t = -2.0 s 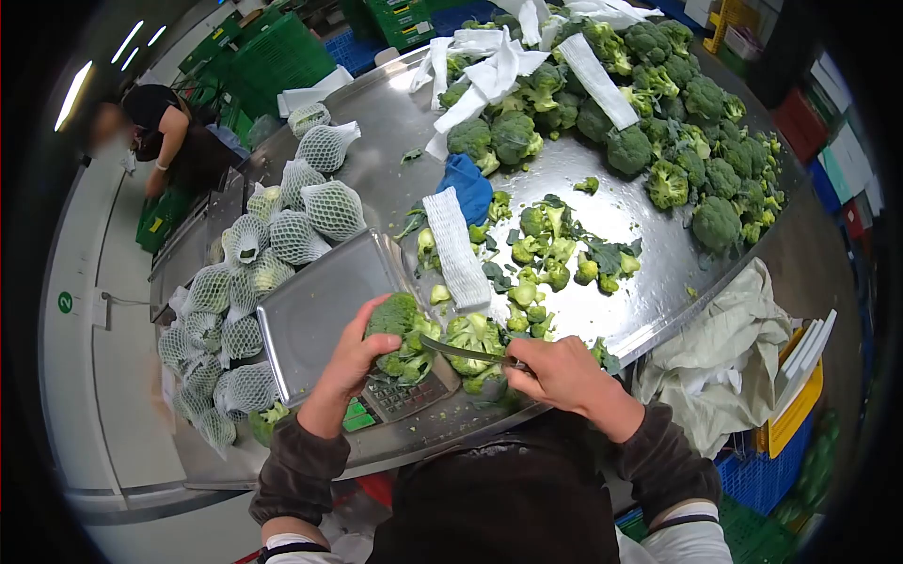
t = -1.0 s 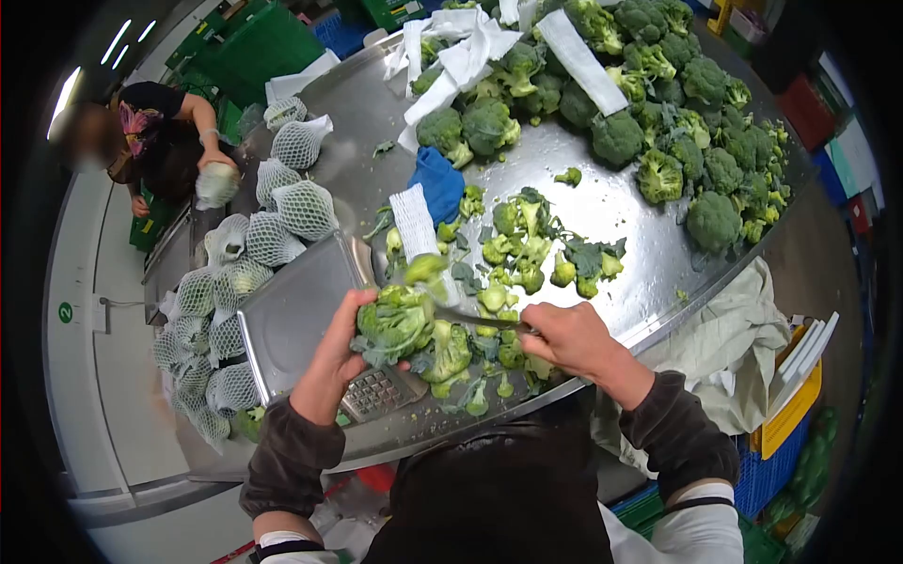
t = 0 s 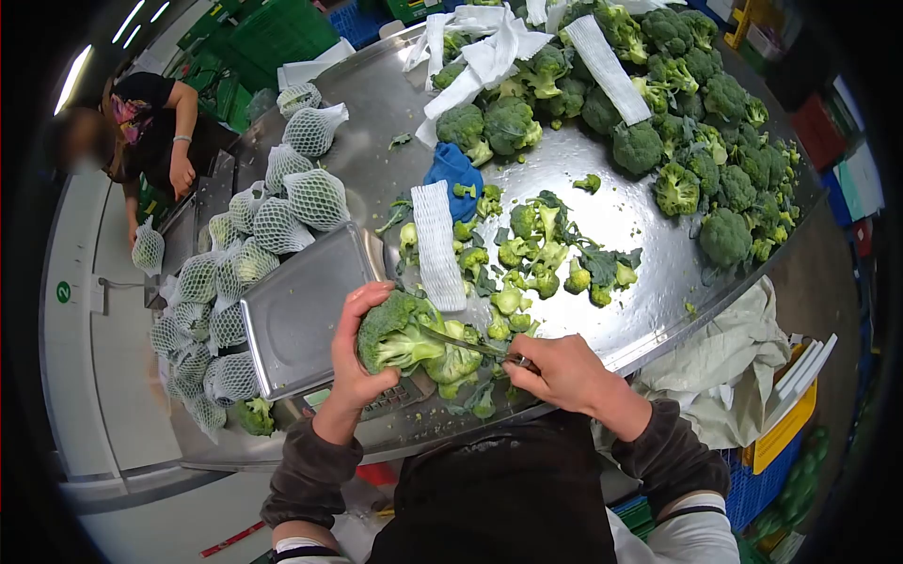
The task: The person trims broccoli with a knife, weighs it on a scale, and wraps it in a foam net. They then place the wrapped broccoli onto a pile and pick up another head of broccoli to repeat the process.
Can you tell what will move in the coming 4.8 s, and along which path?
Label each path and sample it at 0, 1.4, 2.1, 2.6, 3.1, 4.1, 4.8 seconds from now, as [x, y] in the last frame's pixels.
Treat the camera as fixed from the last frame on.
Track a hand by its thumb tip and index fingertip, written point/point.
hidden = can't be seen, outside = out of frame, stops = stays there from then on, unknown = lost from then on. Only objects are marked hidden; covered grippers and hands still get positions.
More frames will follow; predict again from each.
wooden-handled knife: [477, 347] [527, 270] [550, 315] stops
small trimmed broccoli head: [399, 333] [382, 327] [311, 351] [296, 324] [299, 315] [294, 323] [294, 323]
trimmed broccoli head: [454, 355] [454, 355] [425, 352] [327, 313] [319, 307] hidden [323, 324]
white foam net: [439, 245] [439, 245] [439, 245] [439, 245] [439, 245] [378, 328] [480, 391]
left hand: [399, 370]/[387, 297] [349, 348]/[391, 289] [308, 366]/[295, 330] [306, 346]/[274, 307] [315, 346]/[276, 299] [312, 344]/[296, 310] [400, 360]/[404, 335]
right hand: [511, 370]/[522, 359] [532, 316]/[544, 289] [432, 372]/[424, 342] [348, 344]/[343, 313] [329, 335]/[334, 283] [401, 381]/[395, 349] [394, 352]/[390, 340]

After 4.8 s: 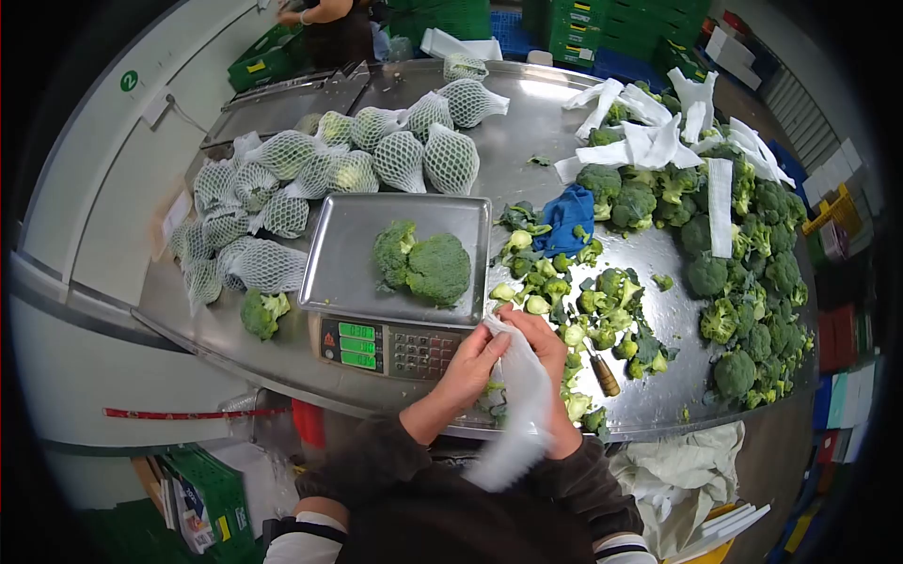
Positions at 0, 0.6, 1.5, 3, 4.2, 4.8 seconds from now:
small trimmed broccoli head: [395, 252] [395, 252] hidden [316, 178] [272, 97] [272, 97]
trimmed broccoli head: [437, 269] [437, 269] hidden [341, 161] [277, 92] [277, 92]
white foam net: [518, 399] [399, 417] [410, 298] [333, 179] [274, 95] [274, 95]
left hand: [504, 337]/[508, 317] [373, 335]/[404, 339] [363, 239]/[385, 246] [303, 197]/[308, 184] [290, 141]/[293, 136] [563, 303]/[561, 283]
right hand: [511, 326]/[510, 315] [443, 356]/[420, 358] [473, 267]/[456, 272] [370, 199]/[381, 169] [611, 306]/[627, 296] [719, 377]/[752, 369]

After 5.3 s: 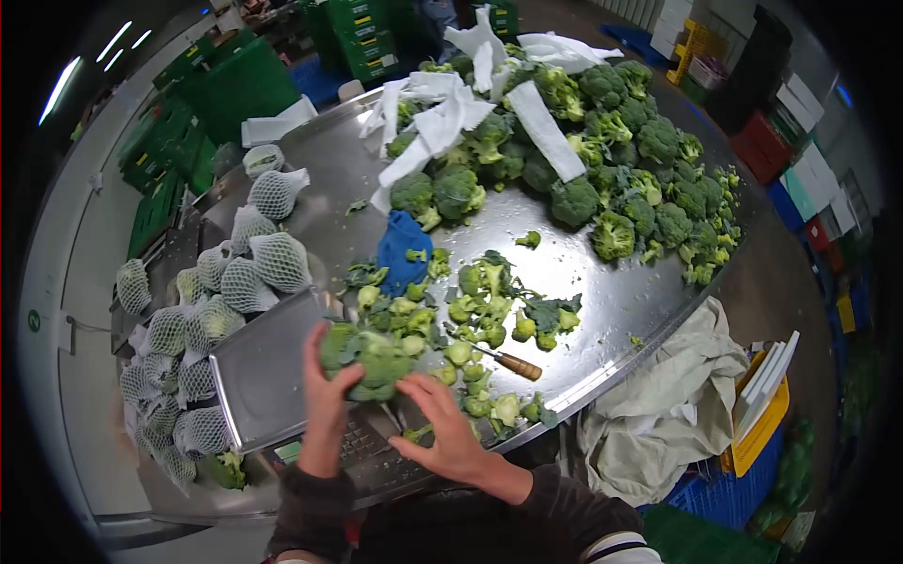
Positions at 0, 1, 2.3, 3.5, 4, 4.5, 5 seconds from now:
broccoli head: [367, 361] [260, 376] [260, 376] [260, 376] [260, 376] [260, 376] [244, 431]
white foam net: [546, 130] [543, 129] [369, 419] [354, 459] [334, 460] [288, 431] [242, 470]
left hand: [358, 370]/[329, 327] [240, 394]/[214, 374] [355, 411]/[345, 394] [296, 428]/[286, 410] [265, 420]/[266, 423] [279, 436]/[283, 426] [224, 423]/[241, 409]
right hand: [403, 433]/[408, 383] [568, 167]/[583, 152] [364, 370]/[352, 316] [302, 421]/[300, 416] [322, 418]/[313, 423] [280, 406]/[278, 399] [239, 438]/[241, 441]

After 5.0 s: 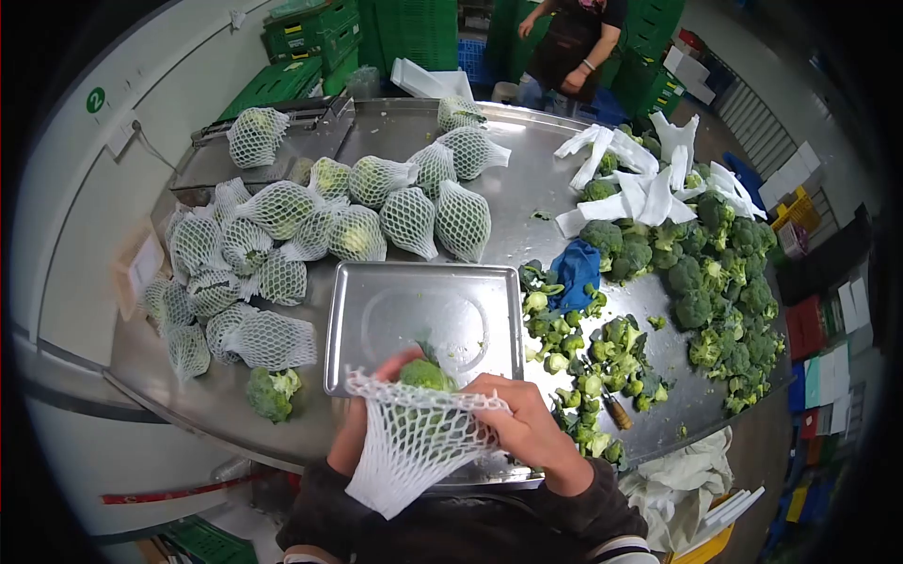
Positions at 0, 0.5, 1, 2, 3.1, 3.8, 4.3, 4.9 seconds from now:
broccoli head: [422, 388] [440, 387] [345, 198] [347, 188] stops
white foam net: [413, 437] [432, 385] [341, 192] [347, 188] stops
broccoli head: [632, 255] [632, 255] [632, 255] [604, 314] [419, 325] stops
white foam net: hidden [656, 197] [656, 197] [656, 197] [656, 197] [509, 433] [542, 457] [461, 447]
left hand: [388, 368]/[416, 359] [390, 351]/[425, 343] [306, 209]/[319, 204] [565, 366]/[547, 307] [477, 373]/[463, 335] [550, 427]/[543, 408] [532, 411]/[530, 392] [447, 439]/[450, 429]
right hand: [475, 406]/[458, 406] [496, 387]/[475, 388] [539, 376]/[528, 374] [616, 330]/[631, 298] [646, 228]/[644, 217] [558, 394]/[567, 351] [543, 402]/[541, 389] [487, 397]/[471, 409]

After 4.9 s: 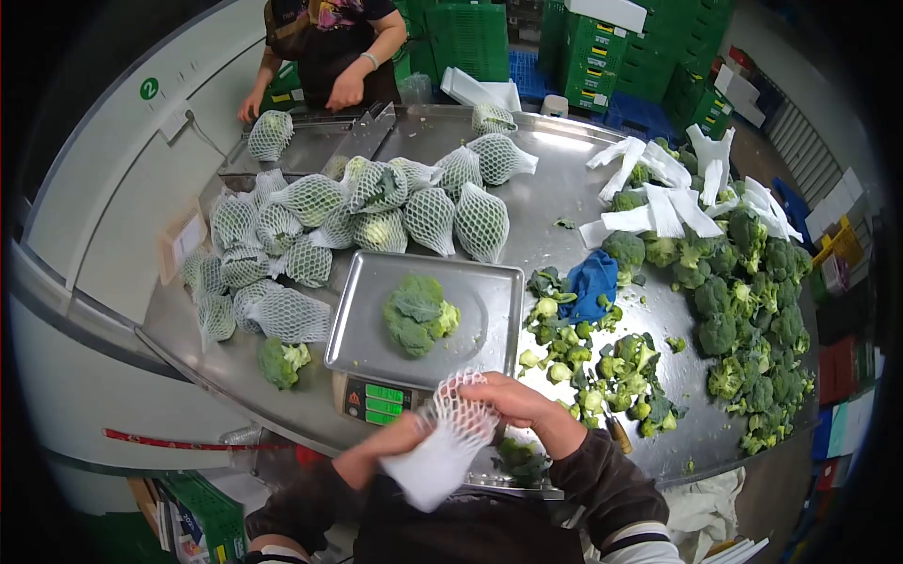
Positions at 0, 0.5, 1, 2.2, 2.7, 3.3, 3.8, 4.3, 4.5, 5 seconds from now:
broccoli head: [419, 314] [402, 347] [452, 409] [430, 115] stops
white foam net: [444, 440] [407, 408] [447, 409] [430, 115] stops
broccoli head: [624, 252] [624, 252] [624, 252] [642, 270] [543, 284] [413, 308] [413, 308] [413, 308] [413, 308] [394, 337]
white foam net: [694, 213] [694, 213] [694, 213] [694, 213] [694, 213] [677, 266] [572, 443] [436, 449] [414, 413] [387, 392]
left hand: [433, 430]/[440, 421] [343, 335]/[370, 328] [427, 386]/[459, 376] [460, 177]/[464, 178] [543, 307]/[541, 249] [431, 337]/[404, 289] [538, 400]/[533, 370] [424, 392]/[440, 387] [413, 403]/[421, 405] [327, 330]/[371, 326]
right hand: [460, 386]/[447, 396] [458, 364]/[450, 352] [515, 394]/[493, 397] [654, 271]/[666, 270] [613, 289]/[624, 256] [691, 284]/[703, 275] [536, 389]/[535, 373] [463, 416]/[446, 421] [461, 345]/[440, 353] [446, 345]/[435, 334]

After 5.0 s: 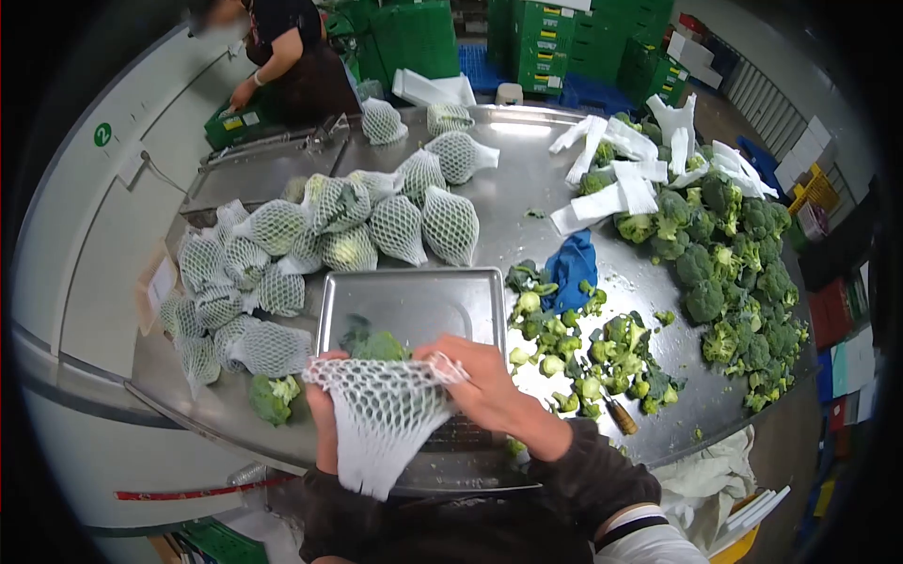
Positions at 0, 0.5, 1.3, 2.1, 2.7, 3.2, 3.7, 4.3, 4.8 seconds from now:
broccoli head: [378, 360] [450, 419] [421, 323] [356, 163] [373, 125] stops
white foam net: [381, 416] [451, 418] [411, 316] [353, 165] [373, 125] stops
blue cloth: [570, 271] [570, 271] [569, 267] [528, 201] stops
broccoli head: hidden hidden [672, 195] [667, 205] [454, 306] [409, 310] [392, 298] stops
white foam net: [634, 188] [634, 188] [634, 188] [634, 188] [634, 188] [617, 192] [559, 389] [538, 451] [457, 431]
left hand: [309, 364]/[353, 353] [398, 398]/[435, 382] [395, 288]/[415, 272] [340, 151]/[349, 165] [469, 326]/[450, 259] [458, 333]/[422, 275] [556, 394]/[547, 389] [510, 407]/[503, 381] [387, 387]/[398, 391]
right hand: [432, 366]/[419, 356] [531, 386]/[507, 402] [585, 246]/[593, 239] [672, 223]/[675, 194] [546, 270]/[543, 232] [624, 230]/[625, 217] [572, 376]/[578, 349] [507, 398]/[502, 384] [439, 401]/[430, 403]

